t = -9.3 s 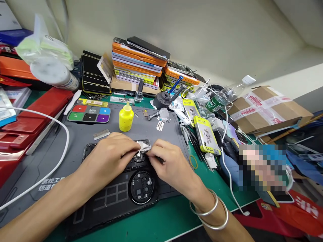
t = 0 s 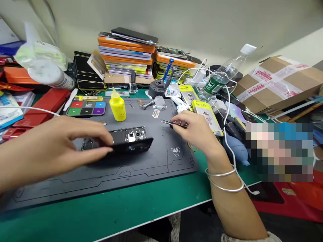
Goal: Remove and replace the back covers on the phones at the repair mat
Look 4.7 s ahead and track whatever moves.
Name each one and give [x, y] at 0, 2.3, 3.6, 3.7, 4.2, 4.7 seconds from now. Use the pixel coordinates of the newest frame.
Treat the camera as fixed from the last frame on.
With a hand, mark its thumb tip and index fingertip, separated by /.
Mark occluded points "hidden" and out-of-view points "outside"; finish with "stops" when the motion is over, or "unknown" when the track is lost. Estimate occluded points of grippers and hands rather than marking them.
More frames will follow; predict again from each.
metal tweezers: [176, 124] [168, 130] [167, 125] [167, 125] [175, 129] [175, 129]
right hand: [176, 125]/[171, 124] [167, 130]/[163, 129] [171, 127]/[167, 126] [171, 127]/[167, 125] [155, 141]/[151, 143] [160, 134]/[155, 138]

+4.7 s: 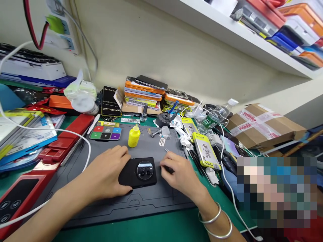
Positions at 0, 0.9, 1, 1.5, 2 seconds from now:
black phone back cover: [132, 173] [137, 172] [136, 172] [134, 199] [124, 211]
left hand: [127, 183]/[130, 164] [126, 181]/[129, 164] [127, 180]/[130, 164] [116, 202]/[125, 188] [84, 234]/[86, 216]
right hand: [166, 164]/[161, 168] [149, 188]/[147, 158] [149, 188]/[147, 158] [161, 185]/[160, 185] [167, 210]/[162, 217]

